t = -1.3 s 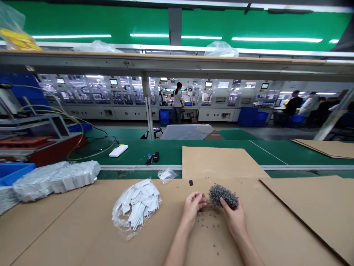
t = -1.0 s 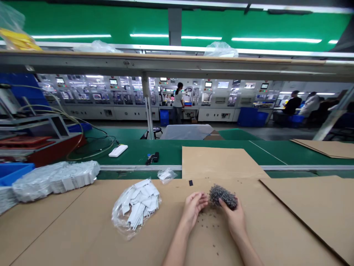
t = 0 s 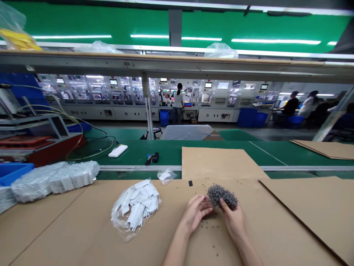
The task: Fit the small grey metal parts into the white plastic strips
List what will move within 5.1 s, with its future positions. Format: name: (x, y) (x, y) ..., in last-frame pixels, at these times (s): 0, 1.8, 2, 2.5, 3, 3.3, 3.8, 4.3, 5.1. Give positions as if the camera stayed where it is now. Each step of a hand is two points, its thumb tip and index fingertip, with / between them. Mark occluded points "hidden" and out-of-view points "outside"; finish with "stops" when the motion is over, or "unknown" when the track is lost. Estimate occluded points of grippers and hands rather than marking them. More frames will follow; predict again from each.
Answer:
tangled clump of small grey metal parts: (222, 197) (219, 199) (223, 197) (221, 198) (220, 198) (221, 197) (220, 199) (228, 194) (231, 194)
left hand: (203, 196)/(206, 197) (204, 196)/(205, 194) (204, 197)/(203, 197) (205, 197)/(205, 197) (204, 197)/(206, 196) (205, 198)/(206, 193) (204, 196)/(206, 194) (205, 179)/(206, 177) (204, 182)/(205, 185)
right hand: (223, 200)/(226, 193) (221, 200)/(224, 194) (224, 199)/(226, 193) (222, 201)/(225, 193) (222, 201)/(225, 193) (223, 200)/(225, 193) (223, 200)/(225, 192) (232, 194)/(229, 190) (237, 195)/(233, 191)

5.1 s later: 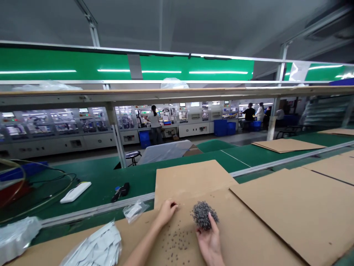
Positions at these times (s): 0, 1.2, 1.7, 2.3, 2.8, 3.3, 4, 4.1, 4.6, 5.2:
tangled clump of small grey metal parts: (204, 214) (212, 214) (215, 213) (213, 213) (211, 214) (208, 214) (193, 222) stops
right hand: (209, 214)/(206, 211) (218, 216)/(213, 211) (221, 215)/(218, 209) (215, 213)/(215, 208) (215, 213)/(213, 207) (211, 213)/(208, 208) (194, 224)/(196, 212) (194, 224)/(196, 214) (194, 225)/(196, 217) (193, 228)/(198, 218)

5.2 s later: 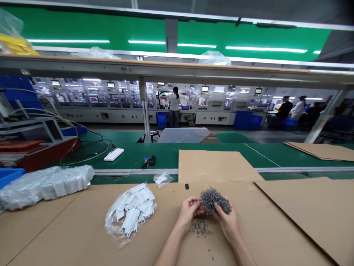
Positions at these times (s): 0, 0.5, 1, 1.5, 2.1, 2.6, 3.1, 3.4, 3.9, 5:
tangled clump of small grey metal parts: (215, 201) (214, 201) (214, 202) (214, 202) (202, 198) (218, 201) (216, 201) stops
left hand: (200, 201)/(201, 201) (198, 200)/(200, 200) (198, 198)/(200, 199) (199, 199)/(199, 199) (198, 199)/(196, 200) (202, 202)/(202, 195) (198, 197)/(202, 199) (198, 198)/(200, 198) (196, 198)/(199, 198) (195, 197)/(198, 196)
right hand: (216, 204)/(220, 198) (214, 205)/(219, 199) (215, 205)/(219, 199) (216, 203)/(218, 198) (207, 215)/(215, 193) (219, 203)/(221, 196) (216, 205)/(221, 198) (213, 207)/(220, 200) stops

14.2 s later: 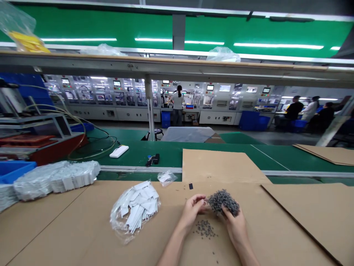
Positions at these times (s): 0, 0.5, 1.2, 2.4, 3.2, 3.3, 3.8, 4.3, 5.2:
left hand: (205, 202)/(207, 198) (204, 201)/(206, 196) (201, 199)/(205, 197) (198, 197)/(203, 197) (200, 198)/(204, 197) (198, 197)/(203, 196) (201, 198)/(203, 199) (198, 196)/(202, 200) (198, 196)/(203, 198)

